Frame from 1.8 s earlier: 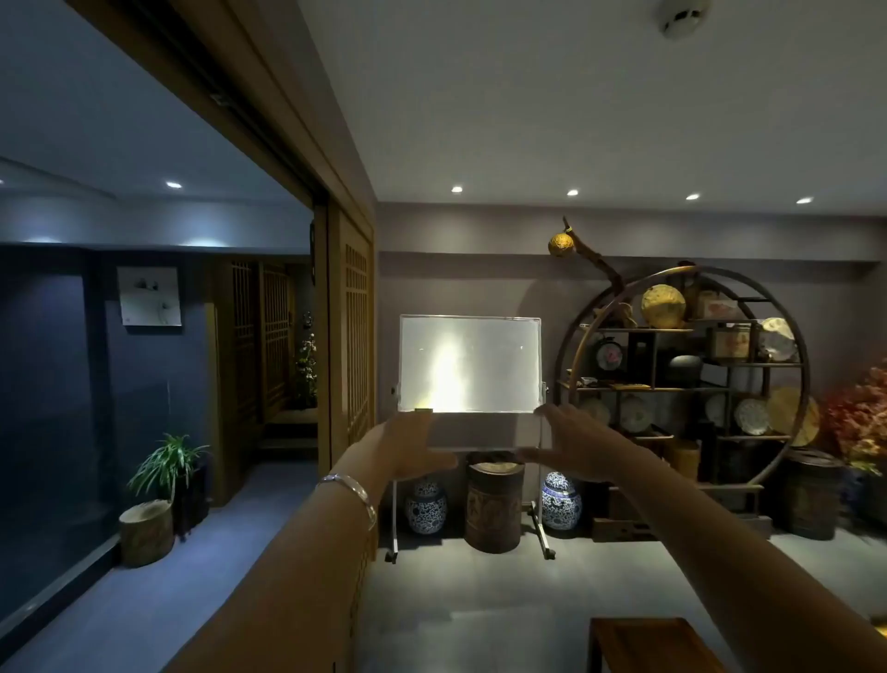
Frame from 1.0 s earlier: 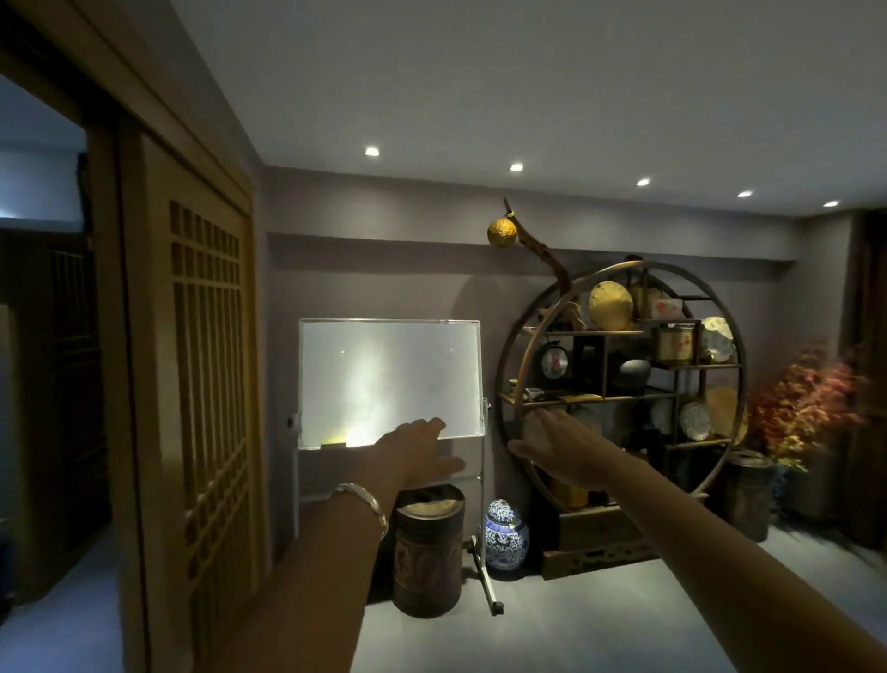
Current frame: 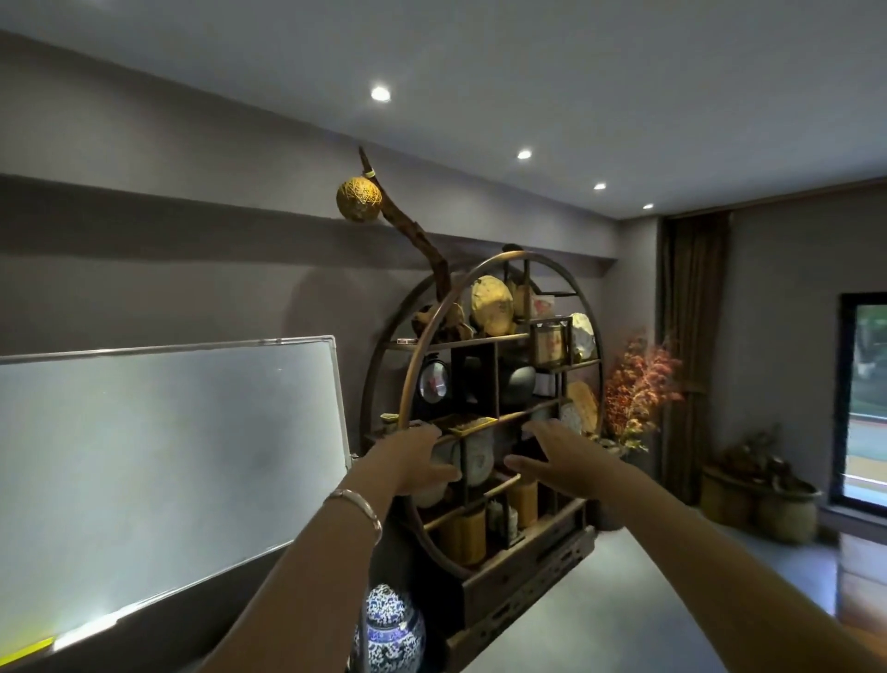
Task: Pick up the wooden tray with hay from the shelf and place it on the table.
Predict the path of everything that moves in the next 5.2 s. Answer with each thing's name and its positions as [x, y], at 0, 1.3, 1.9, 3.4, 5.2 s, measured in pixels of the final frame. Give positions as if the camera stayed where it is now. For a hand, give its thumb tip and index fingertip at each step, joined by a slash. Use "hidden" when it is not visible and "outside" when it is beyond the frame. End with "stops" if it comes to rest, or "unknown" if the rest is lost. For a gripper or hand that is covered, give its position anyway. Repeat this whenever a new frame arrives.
square wooden tray with notched corner: [468, 424] [468, 424] [465, 421] [467, 430] [596, 425]
pile of dried hay strands: hidden [476, 396] [467, 423] [468, 430] [597, 427]
left hand: [461, 474]/[447, 440] [470, 397]/[462, 393] [456, 426]/[456, 430] [456, 431]/[462, 435] unknown
right hand: [507, 458]/[520, 425] [499, 382]/[498, 380] [494, 410]/[490, 409] [495, 418]/[489, 417] [626, 438]/[623, 434]

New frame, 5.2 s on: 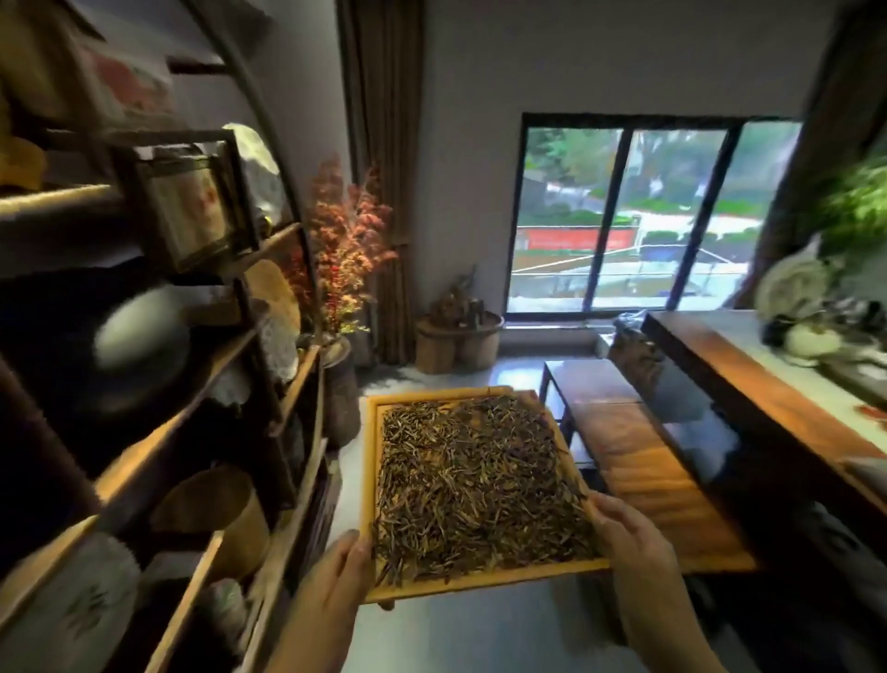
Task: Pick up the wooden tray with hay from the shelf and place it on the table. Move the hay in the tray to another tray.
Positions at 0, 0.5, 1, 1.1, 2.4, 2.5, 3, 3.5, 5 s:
square wooden tray with notched corner: [474, 486] [882, 519] outside outside outside outside outside outside outside
pile of dried hay strands: [474, 486] [879, 519] outside outside outside outside outside outside outside
right hand: [585, 517]/[575, 508] outside outside outside outside outside outside outside outside

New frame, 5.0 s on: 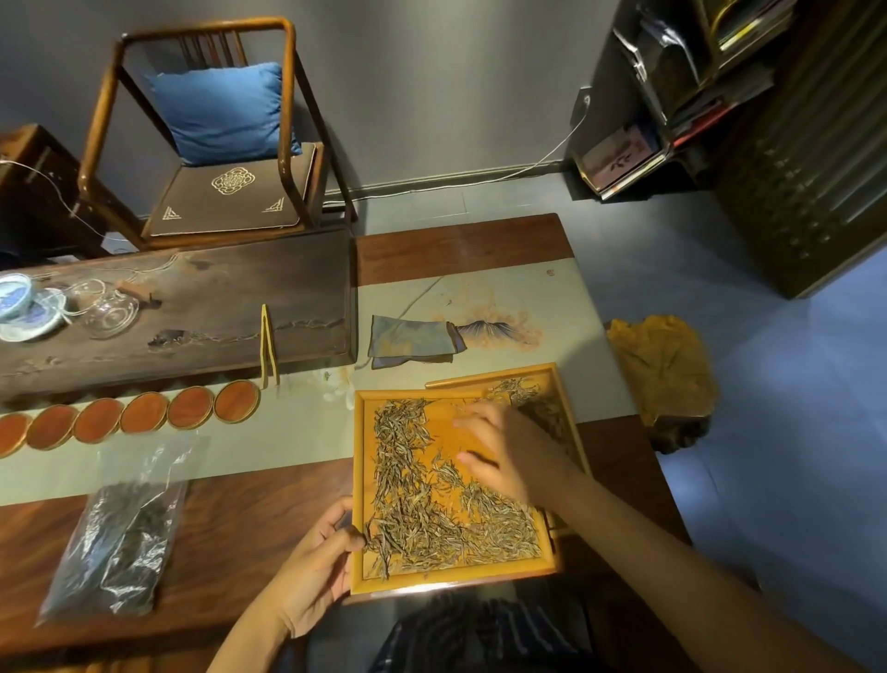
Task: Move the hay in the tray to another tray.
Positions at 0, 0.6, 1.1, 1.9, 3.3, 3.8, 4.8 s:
pile of dried hay strands: [443, 502] [471, 510] [488, 499] [515, 458] [512, 474] [498, 434] [508, 455]
right hand: [462, 456]/[453, 419] [436, 481]/[422, 453] [502, 420]/[488, 405] [460, 535]/[443, 501] [522, 527]/[504, 464] [508, 440]/[496, 409] [516, 491]/[508, 446]

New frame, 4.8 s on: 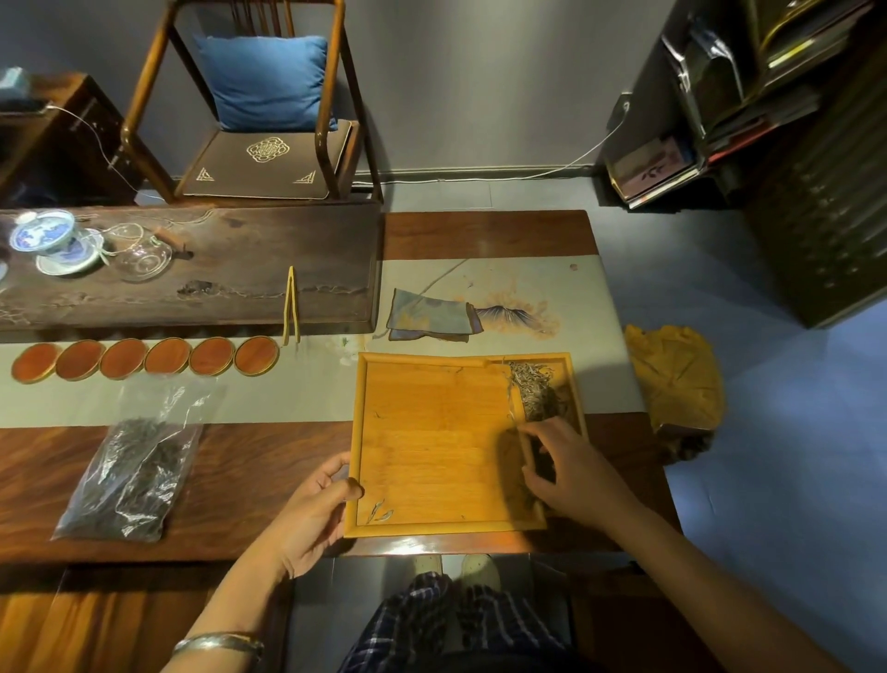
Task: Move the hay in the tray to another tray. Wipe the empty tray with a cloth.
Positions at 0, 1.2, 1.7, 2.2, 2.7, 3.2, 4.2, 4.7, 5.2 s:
square wooden tray with notched corner: [441, 444] [439, 441] [439, 446] [450, 438] [477, 434] [470, 445] [452, 433] [459, 429] [457, 416]
grey-blue cloth: [432, 316] [432, 316] [413, 314] [455, 309] [435, 404] [466, 401] [489, 375] [454, 374] [457, 415]
left hand: [367, 498]/[381, 462] [369, 489]/[381, 458] [367, 486]/[382, 460] [382, 490]/[389, 457] [409, 490]/[421, 455] [401, 494]/[411, 460] [395, 486]/[398, 453] [396, 484]/[404, 451] [386, 461]/[401, 434]
right hand: [520, 466]/[517, 423] [470, 311]/[470, 310] [430, 323]/[420, 302] [462, 321]/[459, 297] [426, 431]/[444, 404] [463, 398]/[462, 379] [484, 369]/[490, 361] [447, 371]/[455, 358] [439, 409]/[434, 394]

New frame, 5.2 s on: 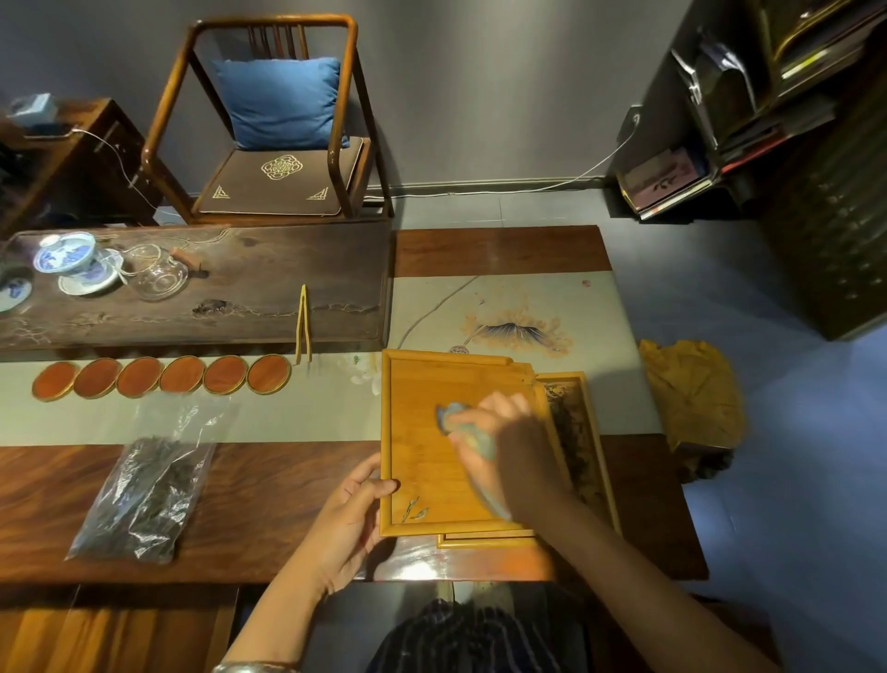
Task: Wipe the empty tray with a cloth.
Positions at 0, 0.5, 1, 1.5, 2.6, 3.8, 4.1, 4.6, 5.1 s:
square wooden tray with notched corner: [470, 440] [473, 441] [467, 436] [459, 441] [455, 446] [451, 465] [449, 466] [458, 454] [452, 454]
grey-blue cloth: [470, 440] [430, 507] [466, 468] [480, 502] [545, 472] [537, 428] [549, 407] [513, 431] [541, 396]
left hand: [398, 487]/[414, 458] [398, 478]/[414, 452] [390, 471]/[409, 449] [383, 478]/[399, 453] [374, 477]/[392, 454] [361, 486]/[383, 466] [356, 490]/[379, 466] [367, 479]/[388, 455] [361, 479]/[382, 454]
right hand: [452, 433]/[447, 418] [414, 515]/[406, 505] [448, 478]/[440, 462] [470, 517]/[461, 497] [549, 484]/[569, 481] [540, 435]/[555, 443] [545, 413]/[545, 414] [501, 447]/[499, 429] [541, 403]/[535, 397]

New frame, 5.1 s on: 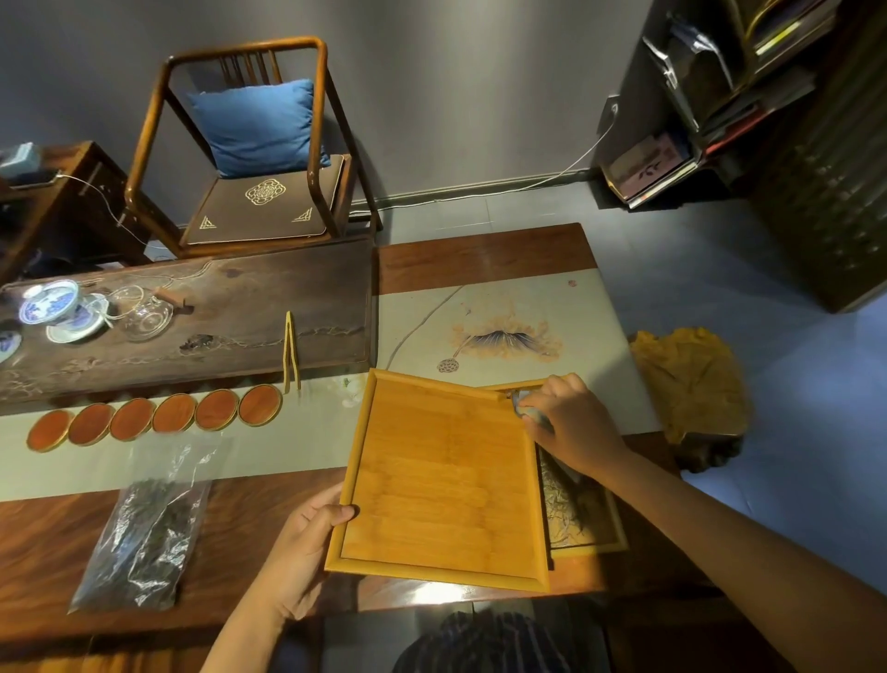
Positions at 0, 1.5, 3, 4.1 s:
square wooden tray with notched corner: [443, 475] [422, 466] [322, 432] [296, 520]
grey-blue cloth: [529, 407] [561, 414] [431, 343] [431, 343]
left hand: [351, 509]/[372, 481] [326, 505]/[352, 476] [243, 506]/[258, 475] [225, 575]/[233, 535]
right hand: [531, 414]/[524, 407] [535, 388]/[529, 390] [409, 365]/[401, 377] [368, 501]/[361, 510]

